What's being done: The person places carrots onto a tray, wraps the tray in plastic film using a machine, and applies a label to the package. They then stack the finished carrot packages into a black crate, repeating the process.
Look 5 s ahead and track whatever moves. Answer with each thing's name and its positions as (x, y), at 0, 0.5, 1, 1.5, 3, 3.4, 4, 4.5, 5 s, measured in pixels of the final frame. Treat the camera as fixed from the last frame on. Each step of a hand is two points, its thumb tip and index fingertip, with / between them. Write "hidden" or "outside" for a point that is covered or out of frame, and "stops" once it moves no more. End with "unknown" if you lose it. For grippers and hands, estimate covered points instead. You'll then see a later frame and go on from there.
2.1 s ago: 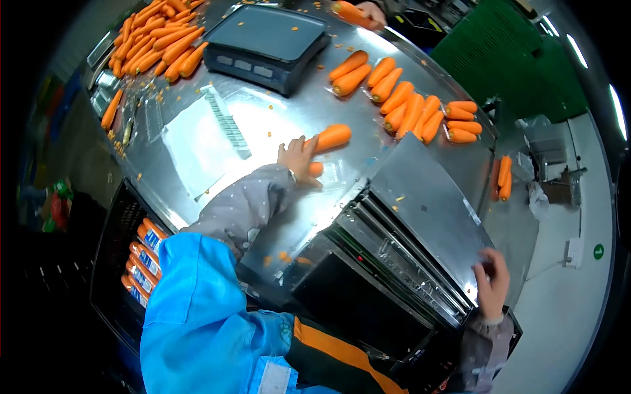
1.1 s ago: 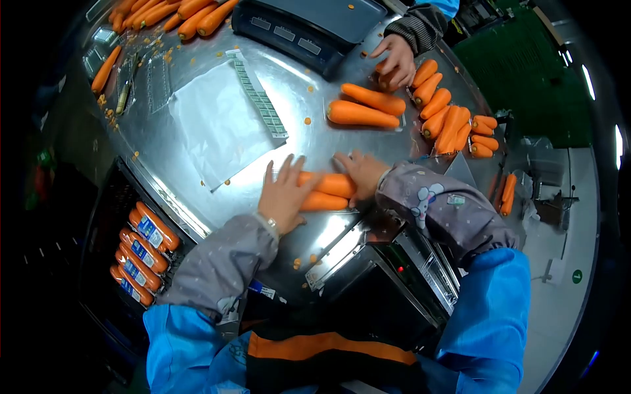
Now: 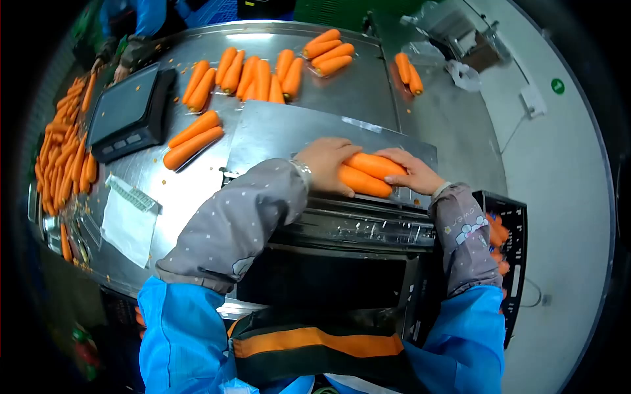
clear tray of carrots: (369, 174) (363, 174) (360, 171) (363, 175) (325, 294) (321, 357) (200, 366) (167, 338) (183, 326)
single carrot: (375, 165) (374, 168) (371, 164) (375, 166) (338, 288) (287, 319) (203, 359) (164, 332) (181, 322)
left hand: (349, 195)/(359, 146) (276, 209)/(302, 203) (310, 138)/(310, 136) (324, 140)/(309, 154) (258, 269)/(253, 277) (312, 355)/(332, 350) (175, 372)/(177, 345) (166, 347)/(171, 339) (195, 341)/(198, 342)
right hand: (388, 181)/(377, 156) (419, 234)/(411, 228) (417, 159)/(413, 157) (415, 161)/(408, 178) (397, 275)/(400, 282) (346, 314)/(341, 313) (222, 371)/(206, 331) (127, 266)/(127, 254) (202, 159)/(179, 129)

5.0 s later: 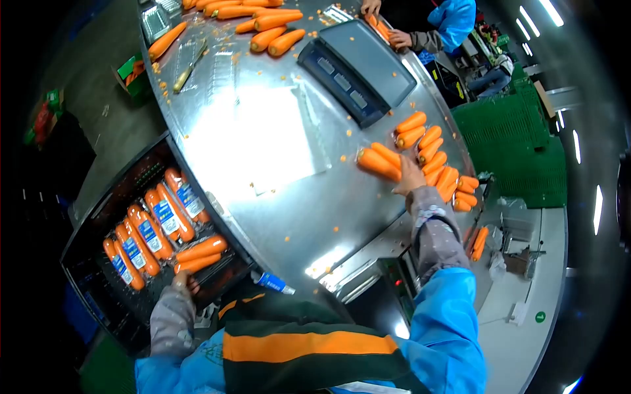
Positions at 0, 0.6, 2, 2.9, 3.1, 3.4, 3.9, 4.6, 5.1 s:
clear tray of carrots: (382, 163) (349, 164) (455, 290) (446, 284) (443, 283) (437, 303) (392, 333) (389, 329) (379, 372)
left hand: (188, 271)/(189, 274) (172, 279)/(170, 274) (454, 285)/(467, 273) (459, 260)/(456, 255) (453, 257)/(447, 253) (446, 270)/(433, 266) (394, 305)/(379, 304) (392, 299)/(383, 301) (374, 359)/(369, 361)
right hand: (394, 191)/(403, 155) (357, 182)/(359, 151) (457, 312)/(469, 300) (464, 297)/(463, 296) (460, 296)/(456, 297) (458, 315)/(448, 322) (411, 341)/(401, 348) (410, 335)/(403, 339) (399, 391)/(398, 373)

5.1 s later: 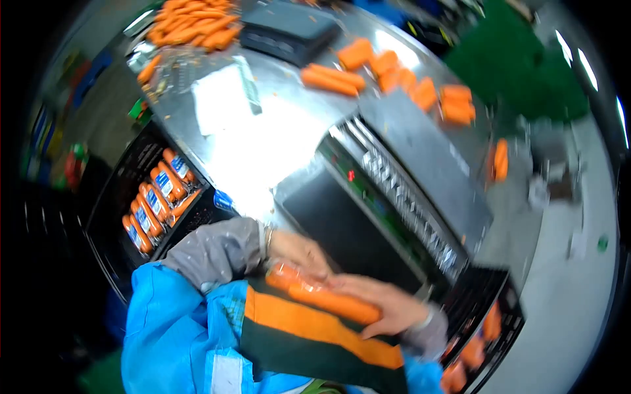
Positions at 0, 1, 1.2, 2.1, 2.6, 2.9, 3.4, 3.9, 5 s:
clear tray of carrots: (321, 294) (126, 225) (115, 249) (118, 238) stops
clear tray of carrots: (332, 80) (332, 80) (332, 80) (332, 80) (332, 80) (332, 80) (332, 80) (322, 79) (292, 92)
strip of blue labels: (224, 201) (224, 201) (224, 201) (224, 201) (224, 201) (222, 199) (137, 281) (146, 346) hidden
white sheet with green stickers: (225, 97) (225, 97) (225, 97) (225, 97) (225, 97) (225, 97) (225, 97) (225, 97) (206, 107)
left hand: (320, 276)/(325, 286) (120, 215)/(125, 218) (114, 236)/(110, 248) (132, 223)/(120, 222) (205, 166)/(206, 161) (224, 209)/(219, 203) (136, 285)/(138, 282) (124, 350)/(124, 350) (229, 122)/(233, 125)
right hand: (356, 331)/(340, 288) (157, 227)/(152, 210) (173, 201)/(167, 191) (172, 203)/(172, 194) (294, 99)/(297, 82) (240, 141)/(235, 132) (256, 140)/(251, 132) (325, 92)/(324, 70) (288, 97)/(279, 77)

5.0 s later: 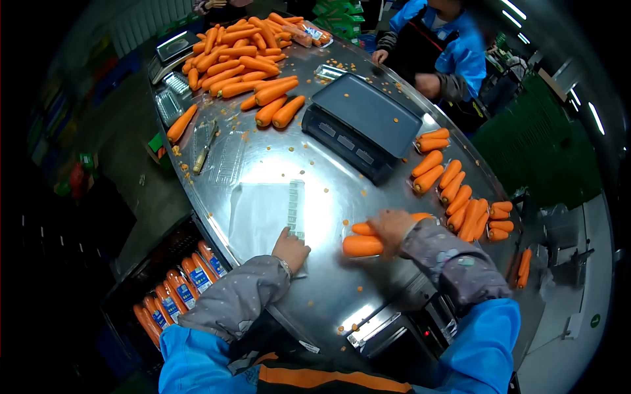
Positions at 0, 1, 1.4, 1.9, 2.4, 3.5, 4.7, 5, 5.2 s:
clear tray of carrots: (380, 236) (491, 325) (496, 332) (495, 336) (495, 336) (435, 379) outside outside outside
white sheet with green stickers: (268, 223) (287, 233) stops
left hand: (300, 253)/(303, 254) (487, 328)/(507, 302) (486, 321)/(493, 313) (454, 316)/(468, 325) (470, 323)/(464, 325) (433, 351)/(416, 348) outside outside outside/(309, 392)
right hand: (387, 258)/(373, 221) (493, 338)/(505, 316) (498, 359)/(508, 347) (480, 379)/(481, 376) (493, 381)/(492, 382) (456, 381)/(444, 387) outside outside outside/(354, 380)

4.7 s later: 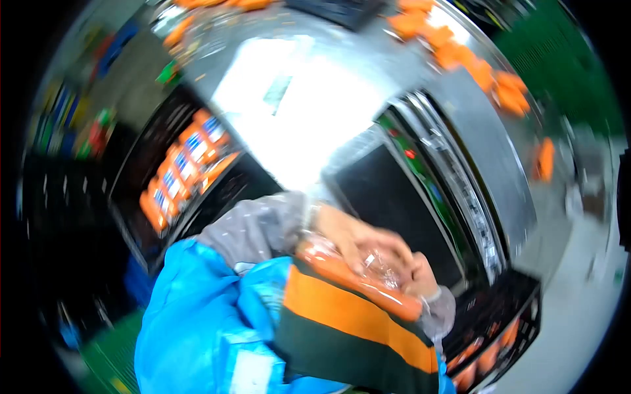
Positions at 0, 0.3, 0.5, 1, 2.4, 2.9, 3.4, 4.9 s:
clear tray of carrots: (357, 278) (313, 257) (231, 215) (170, 225) hidden hidden hidden hidden
clear tray of carrots: hidden hidden hidden hidden (463, 70) (471, 72) (494, 140) (495, 180)
left hand: (365, 261)/(407, 256) (313, 239)/(335, 241) (222, 208)/(245, 201) (172, 224)/(170, 207) (300, 142)/(302, 138) (297, 144)/(300, 144) (437, 98)/(446, 76) (494, 130)/(490, 129)
right hand: (403, 280)/(391, 268) (373, 274)/(363, 233) (281, 201)/(293, 177) (206, 131)/(210, 124) (451, 73)/(472, 84) (465, 67)/(474, 76) (506, 172)/(512, 127) (525, 203)/(523, 200)

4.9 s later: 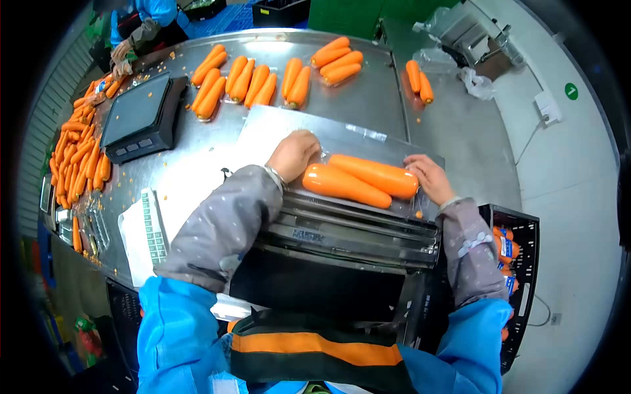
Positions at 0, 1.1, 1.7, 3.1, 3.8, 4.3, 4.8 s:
clear tray of carrots: (360, 181) (325, 286) (304, 292) (303, 289) (304, 288) stops
white sheet with green stickers: (144, 234) (144, 234) (144, 234) (144, 234) (144, 234) (144, 234) (157, 196)
left hand: (317, 145)/(314, 147) (262, 273)/(255, 276) (245, 263)/(242, 266) (239, 264)/(232, 268) (242, 263)/(235, 267) (213, 259)/(198, 257) (175, 208)/(166, 191)
right hand: (410, 167)/(407, 165) (389, 280)/(384, 286) (372, 279)/(377, 285) (390, 298)/(391, 297) (366, 304)/(371, 298) (368, 297)/(369, 293) (365, 291)/(366, 286)

